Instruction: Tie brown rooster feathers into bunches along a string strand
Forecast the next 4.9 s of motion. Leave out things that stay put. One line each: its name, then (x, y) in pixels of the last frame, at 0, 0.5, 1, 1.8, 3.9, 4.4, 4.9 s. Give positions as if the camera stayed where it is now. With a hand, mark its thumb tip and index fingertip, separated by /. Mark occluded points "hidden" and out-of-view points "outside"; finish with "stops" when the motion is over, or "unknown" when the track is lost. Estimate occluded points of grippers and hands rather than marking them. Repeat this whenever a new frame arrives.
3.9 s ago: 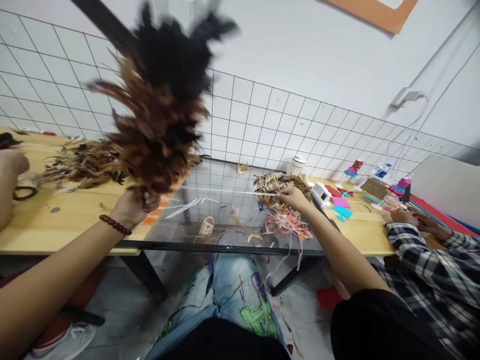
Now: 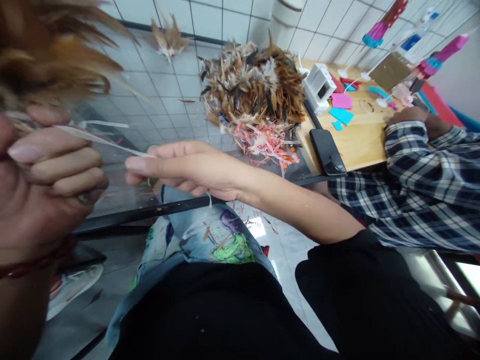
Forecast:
white plastic string: (124, 148) (97, 174) (43, 201) outside (23, 184) hidden hidden
right hand: (118, 161)/(133, 180) (110, 179)/(142, 192) unknown

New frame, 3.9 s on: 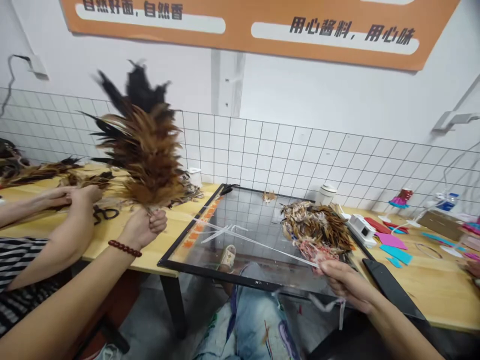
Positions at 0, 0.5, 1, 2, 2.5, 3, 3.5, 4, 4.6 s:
brown and black feather bunch: (143, 140) hidden hidden (263, 199) (253, 233) (244, 199) (252, 199) (261, 223) (267, 220)
white plastic string: (259, 244) hidden hidden (249, 240) (247, 234) (268, 235) (258, 277) (275, 282) (251, 255)

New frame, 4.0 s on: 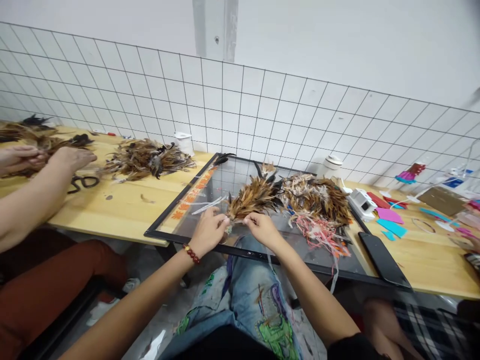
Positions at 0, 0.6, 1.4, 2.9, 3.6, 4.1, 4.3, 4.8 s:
brown and black feather bunch: (255, 197) (262, 194) stops
white plastic string: (268, 255) (244, 229) (247, 230) (242, 240) (246, 244) (241, 237) (242, 239) (243, 243)
left hand: (231, 221)/(228, 226) (237, 210)/(239, 211) (242, 217)/(237, 226) (241, 215)/(234, 223) (238, 209)/(234, 217) (240, 214)/(232, 223) (240, 213)/(233, 223) (239, 208)/(243, 213)
right hand: (245, 221)/(242, 226) (246, 234)/(245, 230) (246, 209)/(238, 204) (238, 216)/(236, 218) (244, 216)/(241, 216) (238, 217)/(236, 217) (239, 215)/(240, 217) (240, 217)/(240, 217)

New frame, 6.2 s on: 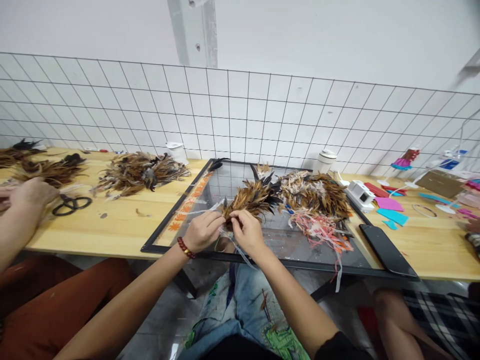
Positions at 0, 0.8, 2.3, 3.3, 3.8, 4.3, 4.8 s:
brown and black feather bunch: (253, 199) (254, 203) (251, 209) stops
white plastic string: (239, 249) (232, 262) (231, 236) (226, 235) (220, 256) (224, 249) (230, 246)
left hand: (219, 225)/(226, 222) (216, 239)/(212, 242) (228, 220)/(226, 227) (229, 236)/(233, 223) (227, 244)/(226, 213) (229, 234)/(237, 237) (234, 232)/(239, 233)
right hand: (235, 218)/(228, 216) (225, 209)/(226, 213) (237, 234)/(238, 244) (237, 233)/(231, 236) (226, 243)/(220, 244) (237, 232)/(235, 237) (234, 237)/(233, 243)

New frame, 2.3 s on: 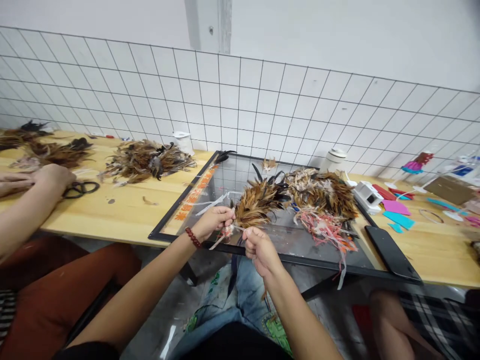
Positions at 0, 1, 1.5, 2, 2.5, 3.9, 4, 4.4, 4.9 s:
white plastic string: (239, 229) (234, 228) (227, 247) (232, 240) (237, 238) (236, 241) (236, 242) (231, 241) (227, 239)
left hand: (237, 212)/(233, 219) (236, 228)/(240, 216) (234, 236)/(234, 206) (237, 227)/(244, 229) (242, 225)/(246, 226) (232, 236)/(233, 228) (234, 242)/(232, 230) (233, 241)/(230, 229) (220, 239)/(226, 225)
right hand: (245, 227)/(246, 237) (245, 226)/(239, 229) (235, 235)/(229, 236) (244, 225)/(242, 230) (242, 229)/(240, 235) (245, 237)/(245, 244) (245, 237)/(244, 243) (239, 234)/(235, 233) (231, 232)/(228, 237)

